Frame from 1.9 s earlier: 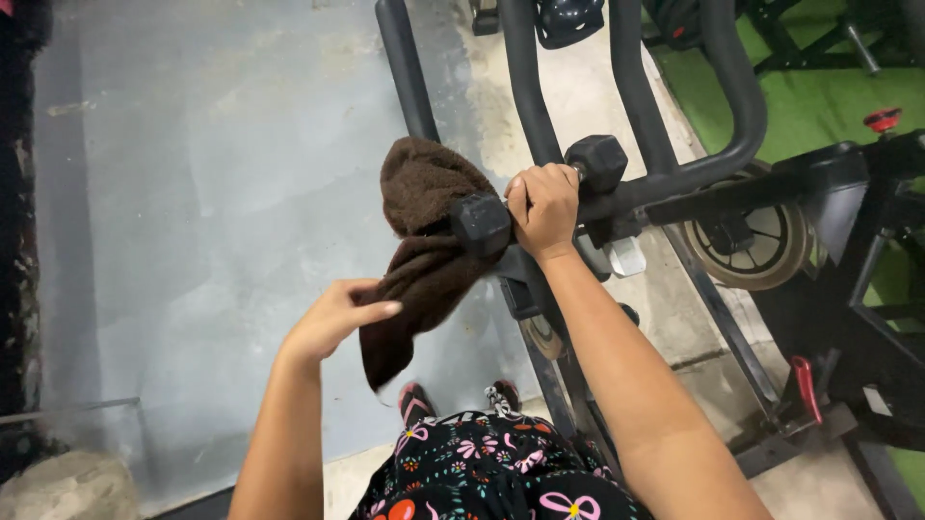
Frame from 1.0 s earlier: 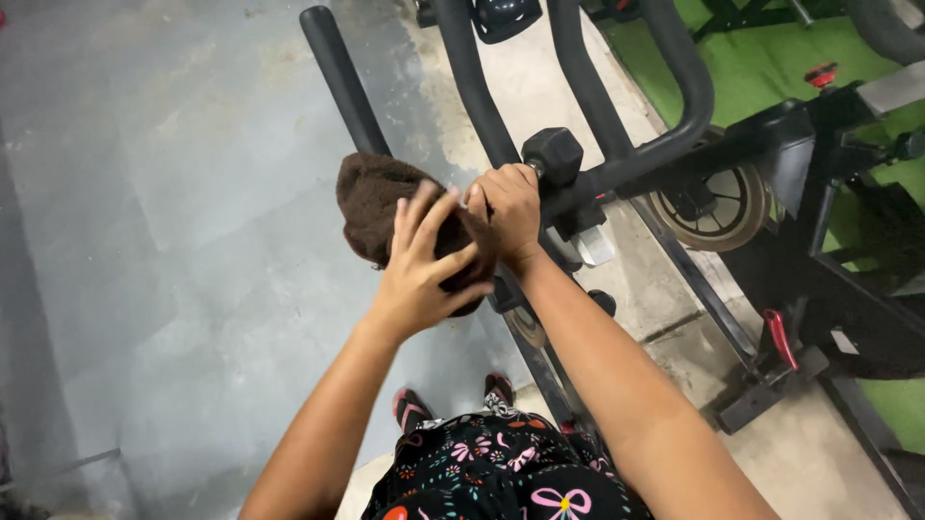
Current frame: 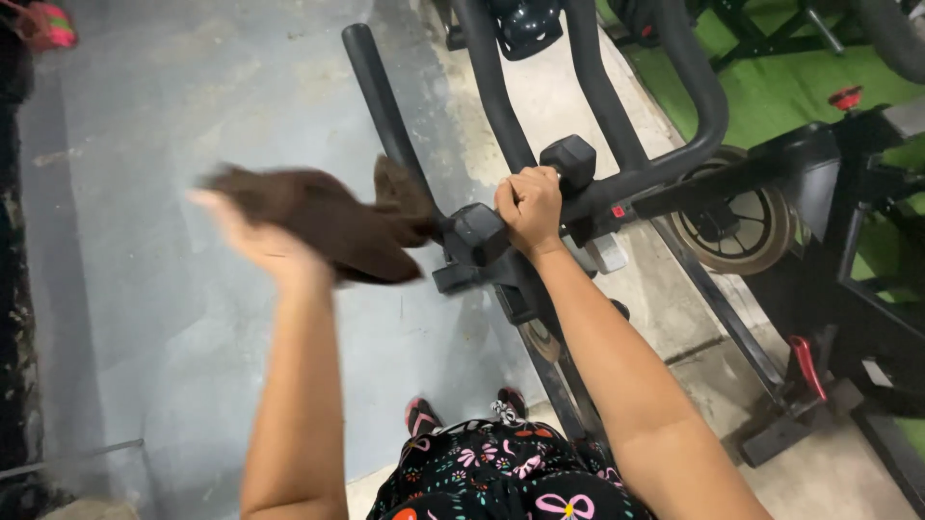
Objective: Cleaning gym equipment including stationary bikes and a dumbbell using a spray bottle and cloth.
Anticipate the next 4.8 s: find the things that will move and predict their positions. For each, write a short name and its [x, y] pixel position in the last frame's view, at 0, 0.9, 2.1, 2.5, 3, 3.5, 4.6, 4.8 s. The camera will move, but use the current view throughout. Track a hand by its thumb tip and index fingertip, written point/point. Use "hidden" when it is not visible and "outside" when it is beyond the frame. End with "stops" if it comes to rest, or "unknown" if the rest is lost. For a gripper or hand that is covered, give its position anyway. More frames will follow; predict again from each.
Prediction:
black hex dumbbell: [523, 198] [532, 200] [529, 197] [530, 198] [529, 194] [521, 190] [498, 199] [497, 195]
brown cloth: [330, 221] [547, 247] [544, 233] [569, 238] [658, 176] [585, 190] [574, 200] [573, 202]
left hand: [199, 204]/[218, 162] [550, 214]/[552, 151] [551, 196]/[552, 173] [547, 194]/[549, 140] [536, 208]/[517, 198] [526, 199]/[516, 199] [518, 218]/[504, 195] [528, 223]/[502, 195]
right hand: [500, 181]/[503, 207] [522, 203]/[537, 182] [566, 207]/[542, 207] [666, 207]/[643, 187] [635, 157]/[650, 138] [570, 124]/[569, 127] [555, 155]/[575, 145] [555, 149]/[573, 145]

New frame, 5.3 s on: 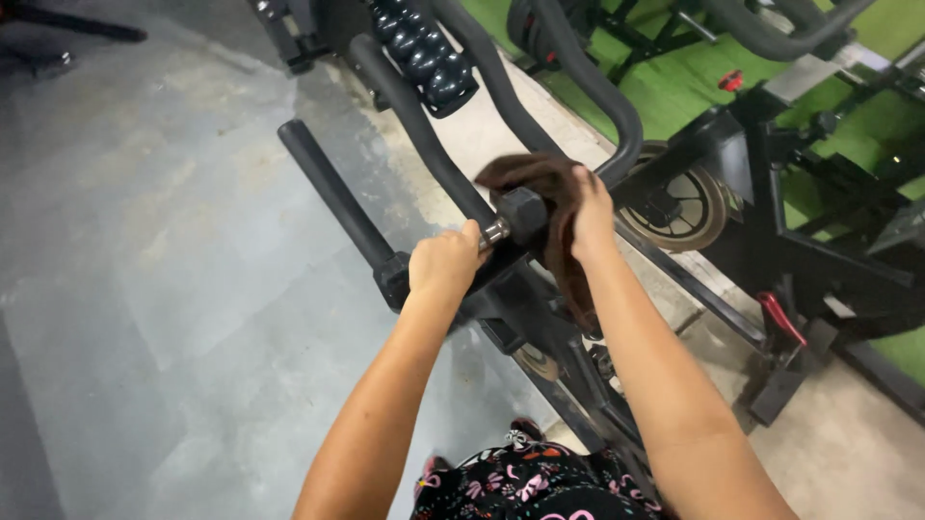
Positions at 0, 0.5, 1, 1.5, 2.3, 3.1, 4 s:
brown cloth: [556, 220] [532, 223] [539, 237] [528, 224] [532, 243] [543, 254] [537, 241]
left hand: [489, 247]/[465, 239] [478, 238]/[462, 239] [463, 239]/[460, 241] [482, 248]/[464, 236] [491, 267]/[468, 252] [497, 248]/[461, 239] [487, 260]/[464, 231]
right hand: [570, 168]/[563, 168] [492, 201]/[500, 193] [502, 206]/[495, 205] [525, 192]/[521, 180] [509, 247]/[535, 200] [596, 194]/[580, 188] [509, 198]/[520, 186]

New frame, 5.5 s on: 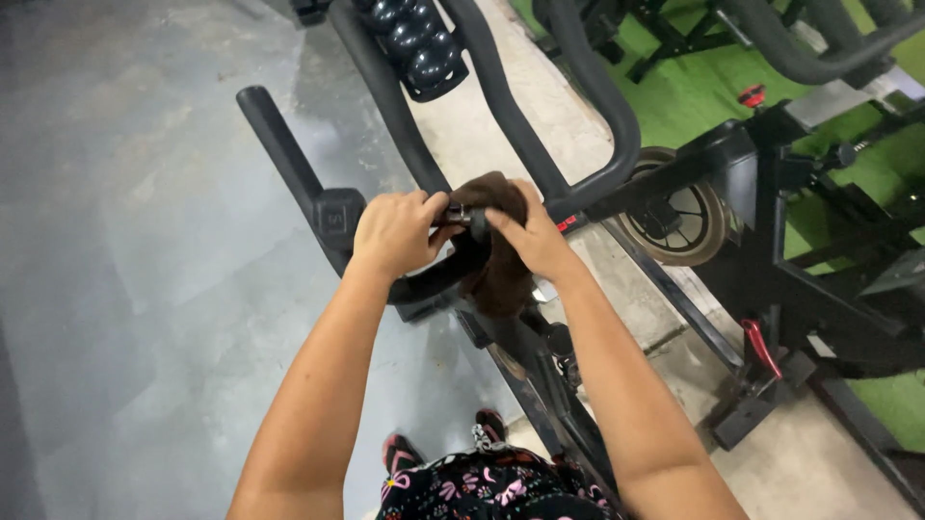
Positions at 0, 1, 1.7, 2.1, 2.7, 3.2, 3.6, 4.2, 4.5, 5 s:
brown cloth: [499, 243] [523, 239] [548, 247] [491, 264] [513, 260] [516, 249] [490, 256] [486, 260] [498, 259] [496, 255]
right hand: [491, 216]/[499, 186] [560, 167]/[552, 168] [573, 214]/[564, 230] [482, 207]/[491, 200] [518, 158]/[515, 182] [531, 177]/[537, 171] [486, 243]/[487, 214] [494, 260]/[490, 218] [510, 237]/[505, 212] [510, 243]/[510, 221]

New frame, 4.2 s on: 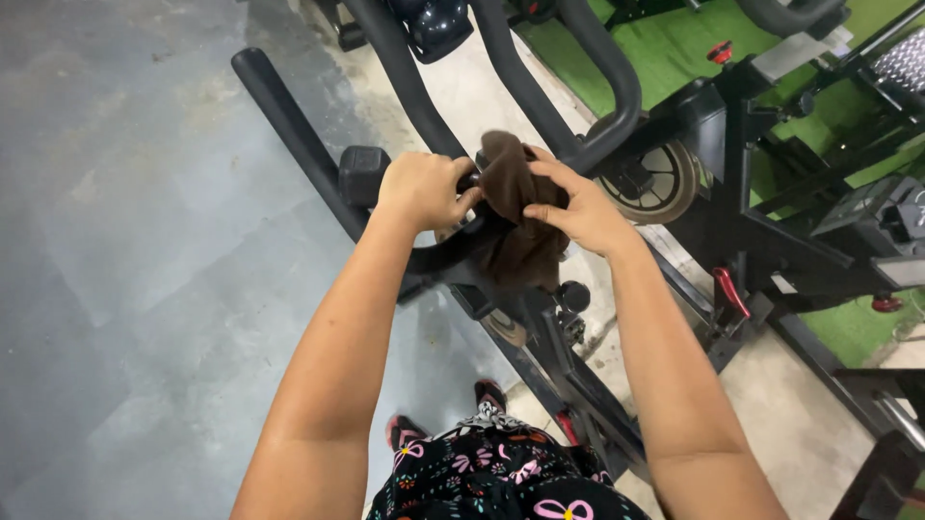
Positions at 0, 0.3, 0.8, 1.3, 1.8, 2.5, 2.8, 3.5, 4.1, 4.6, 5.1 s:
black hex dumbbell: [435, 179] [436, 177] [435, 179] [437, 177] [439, 184] [441, 189] [440, 191] [441, 191] [445, 191] [443, 185] [416, 190]
brown cloth: [520, 214] [524, 214] [523, 210] [531, 209] [532, 216] [528, 226] [540, 246] [528, 232] [559, 200] [481, 216] [483, 228]
left hand: [484, 195]/[463, 180] [482, 193]/[460, 179] [481, 192]/[461, 177] [475, 191]/[464, 178] [489, 197]/[457, 181] [482, 201]/[457, 185] [486, 202]/[456, 192] [484, 203]/[459, 186] [490, 202]/[458, 188] [459, 186]/[464, 153] [393, 203]/[392, 176]
right hand: [528, 212]/[521, 170] [536, 191]/[528, 166] [537, 197]/[534, 175] [529, 214]/[534, 177] [548, 168]/[552, 164] [490, 178]/[501, 156] [482, 174]/[491, 176] [492, 167]/[478, 161] [600, 184]/[587, 164] [441, 212]/[459, 155] [454, 218]/[448, 172]

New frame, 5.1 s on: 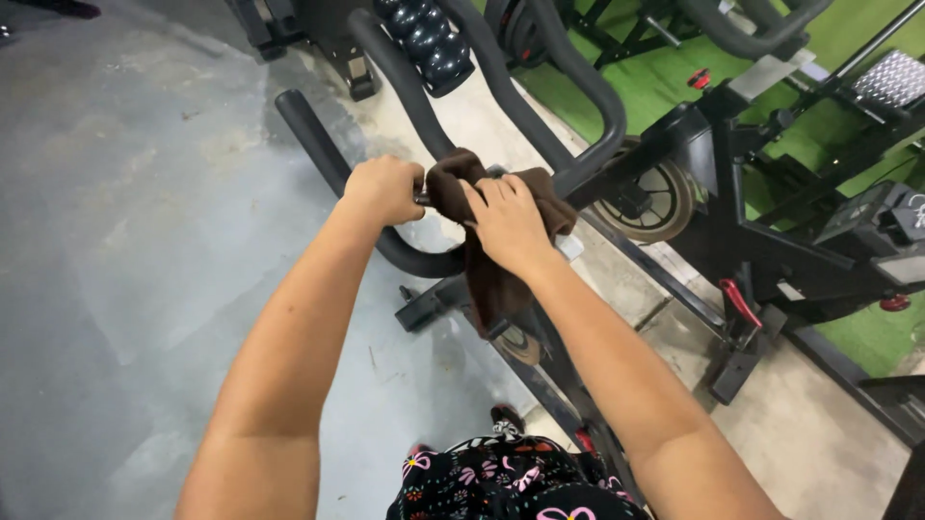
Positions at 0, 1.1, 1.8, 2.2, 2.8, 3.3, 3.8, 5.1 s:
black hex dumbbell: [437, 199] [454, 212] [459, 210] [456, 209] [451, 209] [449, 208] [458, 211] [459, 212]
brown cloth: [499, 228] [493, 233] [501, 233] [498, 239] [490, 240] [486, 223] [597, 163] [558, 177]
left hand: [416, 211]/[415, 189] [417, 219]/[414, 203] [416, 213]/[415, 203] [415, 207]/[415, 199] [414, 212]/[412, 200] [415, 213]/[409, 201] [417, 224]/[413, 209] [420, 236]/[354, 219]
right hand: [472, 221]/[465, 180] [450, 244]/[463, 225] [452, 212]/[454, 201] [450, 217]/[456, 216] [450, 241]/[459, 227] [464, 237]/[454, 196] [642, 113]/[667, 81] [430, 229]/[441, 207]

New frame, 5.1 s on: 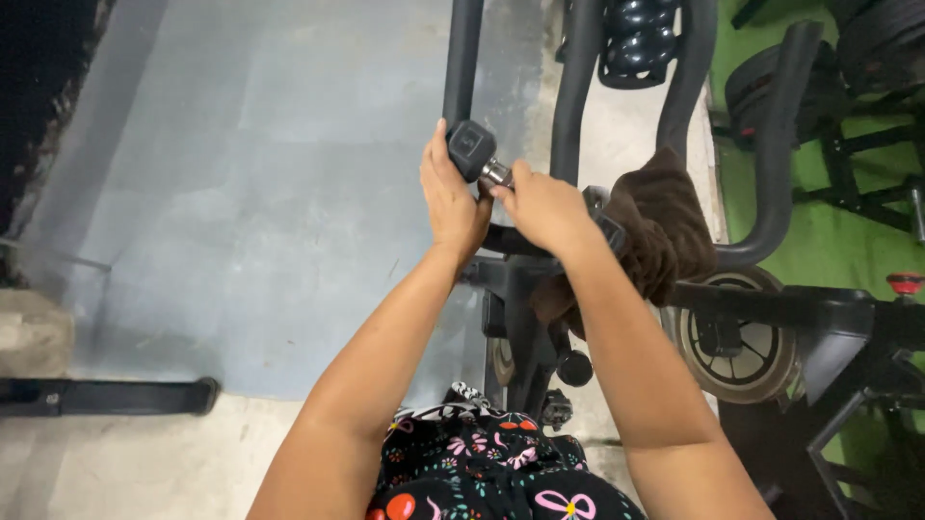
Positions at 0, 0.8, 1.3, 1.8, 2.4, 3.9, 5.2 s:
black hex dumbbell: [532, 195] [521, 223] [462, 194] [271, 168] [249, 275] [230, 100] outside
left hand: [484, 190]/[436, 126] [450, 221]/[425, 168] [383, 233]/[392, 219] [228, 176]/[284, 157] [235, 247]/[261, 259] [222, 75]/[241, 99] outside
right hand: [496, 190]/[523, 180] [481, 218]/[498, 203] [442, 193]/[448, 159] [246, 162]/[257, 164] [230, 253]/[235, 268] [217, 79]/[216, 93] outside

